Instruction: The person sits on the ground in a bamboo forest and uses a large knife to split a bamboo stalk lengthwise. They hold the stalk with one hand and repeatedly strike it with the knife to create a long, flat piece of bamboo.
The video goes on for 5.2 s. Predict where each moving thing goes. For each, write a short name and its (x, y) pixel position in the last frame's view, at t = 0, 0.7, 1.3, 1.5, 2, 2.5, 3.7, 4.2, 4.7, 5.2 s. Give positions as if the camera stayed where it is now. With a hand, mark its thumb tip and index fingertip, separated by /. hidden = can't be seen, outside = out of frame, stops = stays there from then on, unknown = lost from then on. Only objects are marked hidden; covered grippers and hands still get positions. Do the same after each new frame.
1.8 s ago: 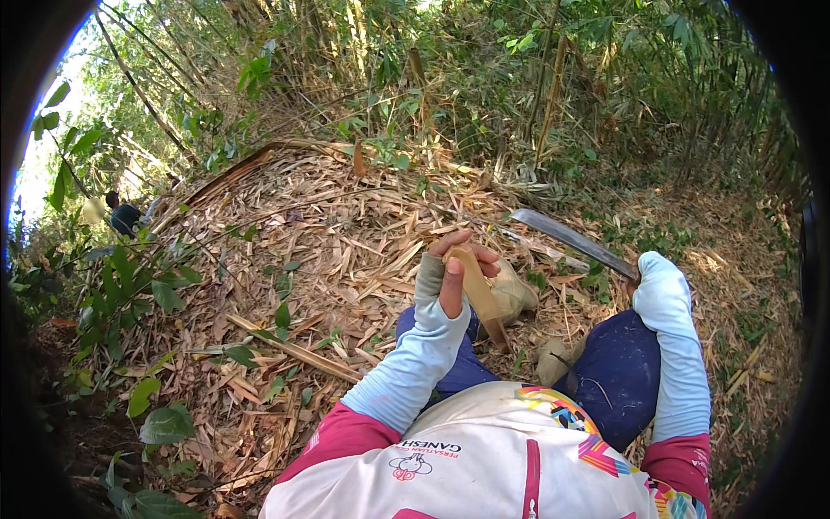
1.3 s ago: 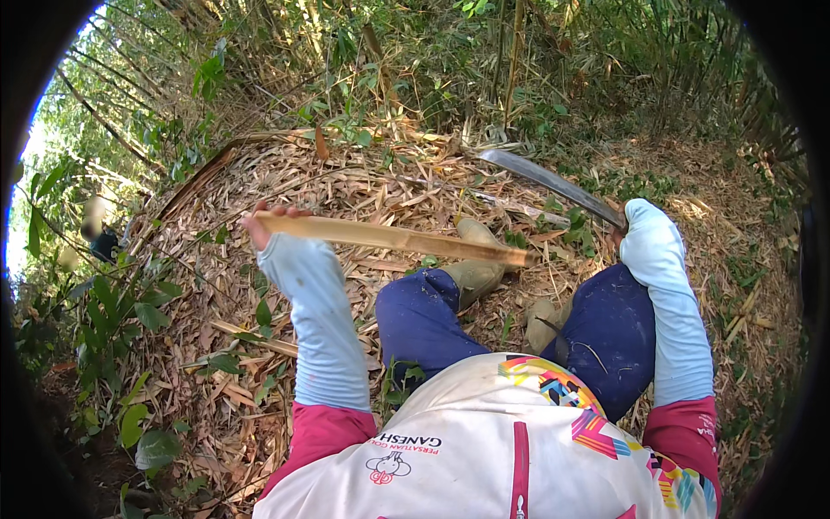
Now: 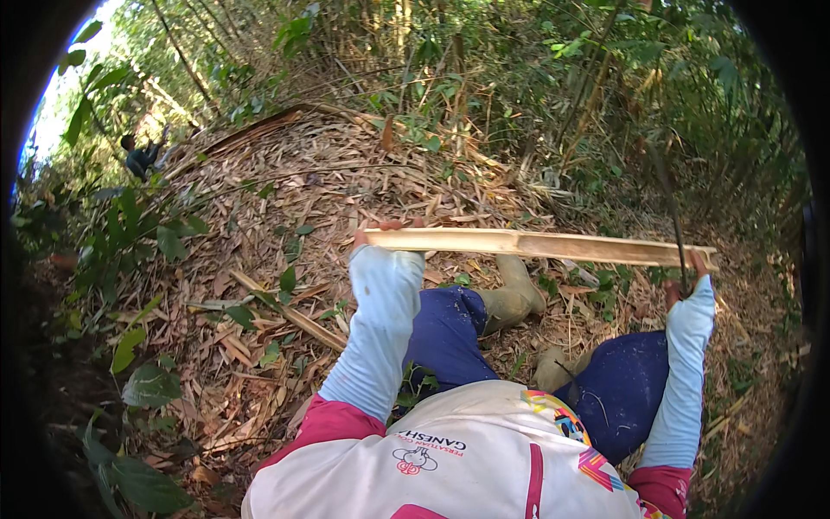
large machete knife: (674, 223) (696, 227) (687, 215) (689, 227) (684, 230) (685, 235) (656, 238) (679, 224) (692, 222) (752, 260)
narrow pale split bamboo piece: (538, 244) (583, 279) (578, 285) (586, 290) (587, 289) (591, 291) (609, 288) (621, 299) (617, 301) (599, 299)
left hand: (357, 238)/(373, 229) (377, 230)/(406, 206) outside outside outside unknown
right hand: (677, 284)/(693, 256) (692, 283)/(698, 275) (692, 282)/(698, 273) (694, 284)/(700, 274) (687, 290)/(696, 277) (686, 288)/(694, 278) (673, 294)/(681, 278) (682, 291)/(692, 280) (681, 290)/(694, 268) (711, 274)/(704, 267)

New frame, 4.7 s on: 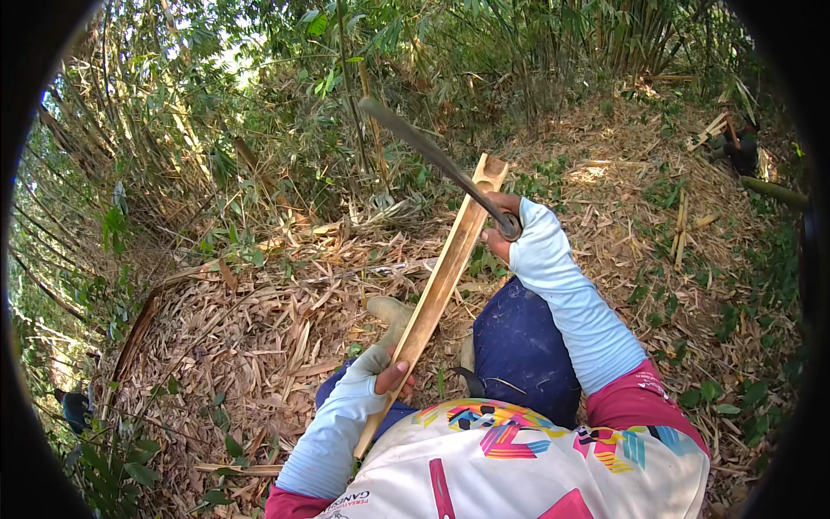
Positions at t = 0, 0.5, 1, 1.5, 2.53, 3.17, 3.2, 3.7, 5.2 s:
large machete knife: (449, 169) (543, 135) (547, 144) (491, 144) (224, 369) (214, 383) (214, 383) (223, 385) (542, 83)
narrow pale split bamboo piece: (437, 293) (434, 297) (433, 296) (404, 307) (213, 338) (205, 332) (205, 332) (222, 328) (334, 317)
left hand: (408, 361)/(409, 357) (396, 376)/(399, 367) (383, 378)/(383, 366) (402, 361)/(392, 315) (303, 380)/(231, 285) (287, 384)/(228, 291) (287, 384)/(228, 291) (300, 359)/(245, 292) (378, 229)/(348, 207)
right hand: (487, 233)/(488, 201) (501, 194)/(501, 188) (495, 224)/(500, 215) (443, 258)/(456, 248) (308, 288)/(280, 266) (283, 304)/(275, 276) (282, 304)/(275, 276) (271, 298)/(285, 262) (570, 109)/(564, 111)

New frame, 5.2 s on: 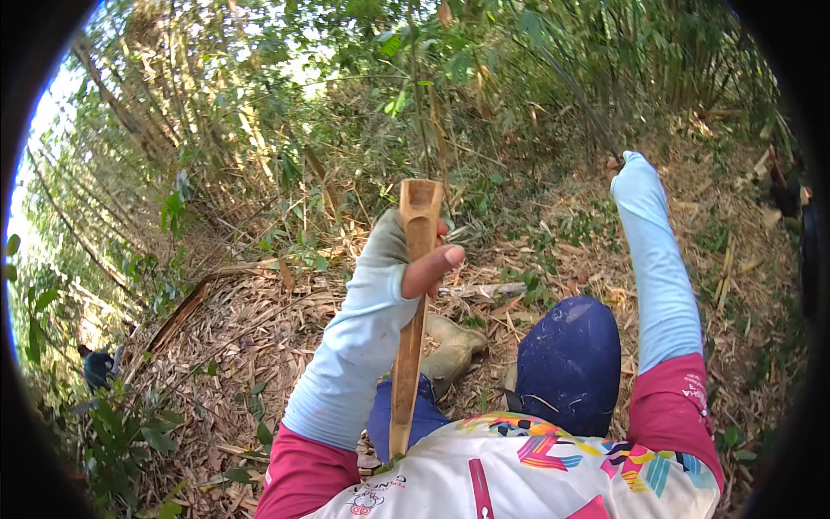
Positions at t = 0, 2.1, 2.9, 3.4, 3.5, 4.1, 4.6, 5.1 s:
large machete knife: (597, 125) (558, 187) (563, 204) (561, 187) (559, 188) (559, 196) (563, 206) (572, 216)
narrow pale split bamboo piece: (411, 318) (315, 493) (315, 496) (314, 487) stops
wide green split bamboo piece: (246, 455) (246, 455) (246, 455) (258, 452) (258, 454) (263, 459) (265, 464) (256, 470)
left hand: (459, 247)/(432, 227) (314, 498)/(318, 491) (318, 494)/(319, 492) (329, 467)/(327, 475) (333, 470)/(331, 477) (327, 473)/(333, 473) (323, 478)/(333, 476) (315, 476)/(325, 470)
right hand: (621, 150)/(616, 152) (579, 250)/(584, 245) (577, 263)/(579, 250) (587, 257)/(588, 246) (583, 255)/(585, 244) (583, 259)/(585, 246) (585, 255)/(584, 243) (589, 245)/(586, 234)

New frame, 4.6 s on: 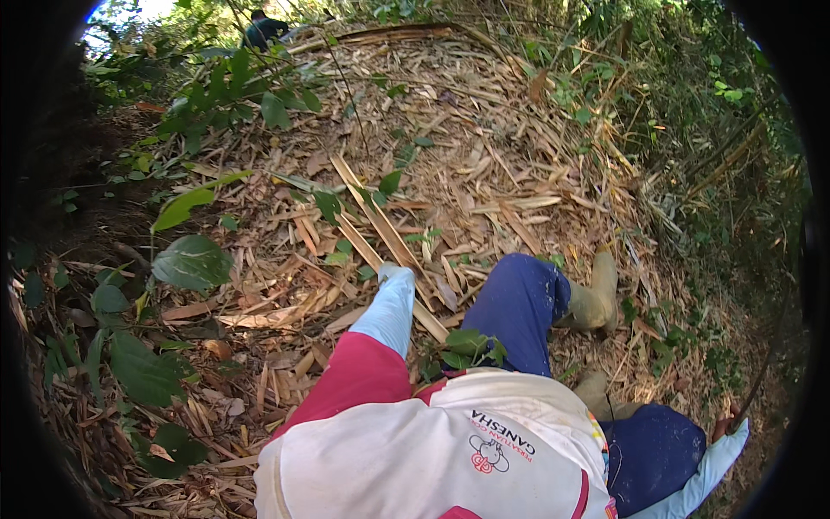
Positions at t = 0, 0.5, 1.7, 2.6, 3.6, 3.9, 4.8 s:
large machete knife: (760, 374) (751, 383) (748, 378) (751, 378) (741, 365) stops
wide green split bamboo piece: (377, 219) (381, 224) (472, 155) (546, 160) (631, 149) (657, 181) (667, 218)
left hand: (392, 260)/(401, 265) (391, 255)/(405, 258) (428, 222)/(493, 230) (498, 236)/(534, 255) (519, 276)/(551, 313) (536, 293)/(557, 330) (539, 308)/(551, 339)
right hand: (724, 416)/(732, 409) (729, 413)/(737, 405) (730, 415)/(730, 407) (719, 417)/(729, 410) (707, 414)/(721, 412) stops

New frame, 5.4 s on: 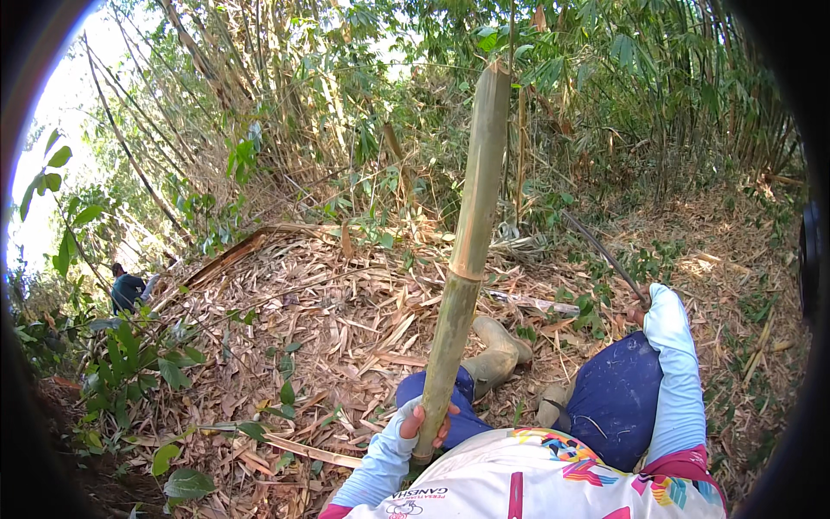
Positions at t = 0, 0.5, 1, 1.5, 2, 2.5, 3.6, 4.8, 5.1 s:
large machete knife: (610, 259) (609, 259) (608, 261) (621, 242) (593, 186) (584, 191) (567, 197) (546, 202) (541, 205)
wide green split bamboo piece: (467, 270) (493, 259) (486, 251) (473, 238) (504, 216) (538, 225) (533, 240) (528, 248) (523, 248)
left hand: (416, 406)/(453, 409) (445, 390)/(429, 372) (445, 389)/(420, 370) (450, 384)/(423, 368) (484, 371)/(456, 354) (503, 371)/(472, 353) (518, 374)/(507, 356) (522, 349)/(513, 333) (523, 333)/(515, 316)
right hand: (632, 317)/(643, 301) (633, 316)/(646, 300) (633, 316)/(642, 302) (633, 301)/(641, 289) (561, 269)/(565, 253) (534, 266)/(547, 256) (550, 288)/(558, 273) (544, 297)/(552, 282) (542, 300)/(552, 284)

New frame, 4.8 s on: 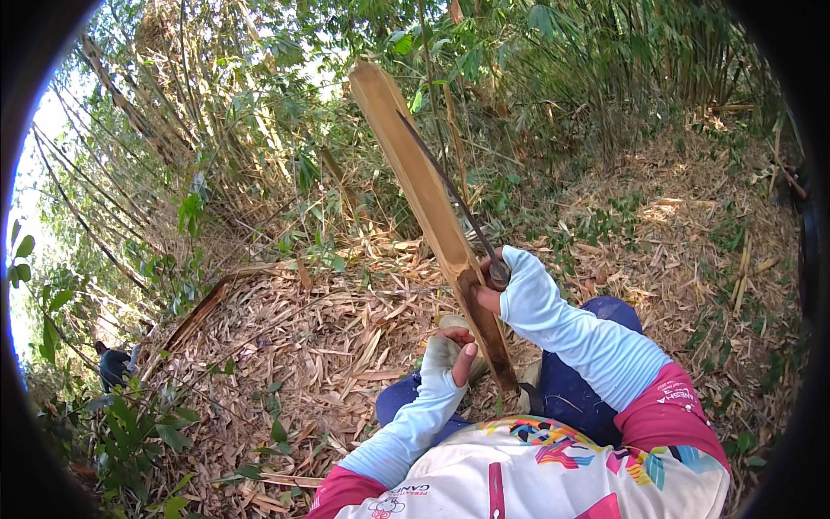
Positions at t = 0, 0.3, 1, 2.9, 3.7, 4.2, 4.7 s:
large machete knife: (456, 197) (453, 202) (434, 225) (455, 256) (483, 283) (515, 287) (527, 248)
wide green split bamboo piece: (449, 247) (446, 247) (437, 265) (359, 301) (373, 304) (399, 316) (412, 326)
left hand: (473, 345)/(462, 331) (466, 329)/(457, 314) (461, 313)/(448, 288) (338, 283)/(361, 267) (357, 326)/(384, 299) (378, 350)/(409, 326) (400, 348)/(417, 324)
right hand: (476, 291)/(482, 274) (474, 294)/(483, 275) (466, 306)/(477, 286) (517, 286)/(517, 262) (568, 288)/(550, 262) (600, 264)/(580, 243) (623, 233)/(614, 221)

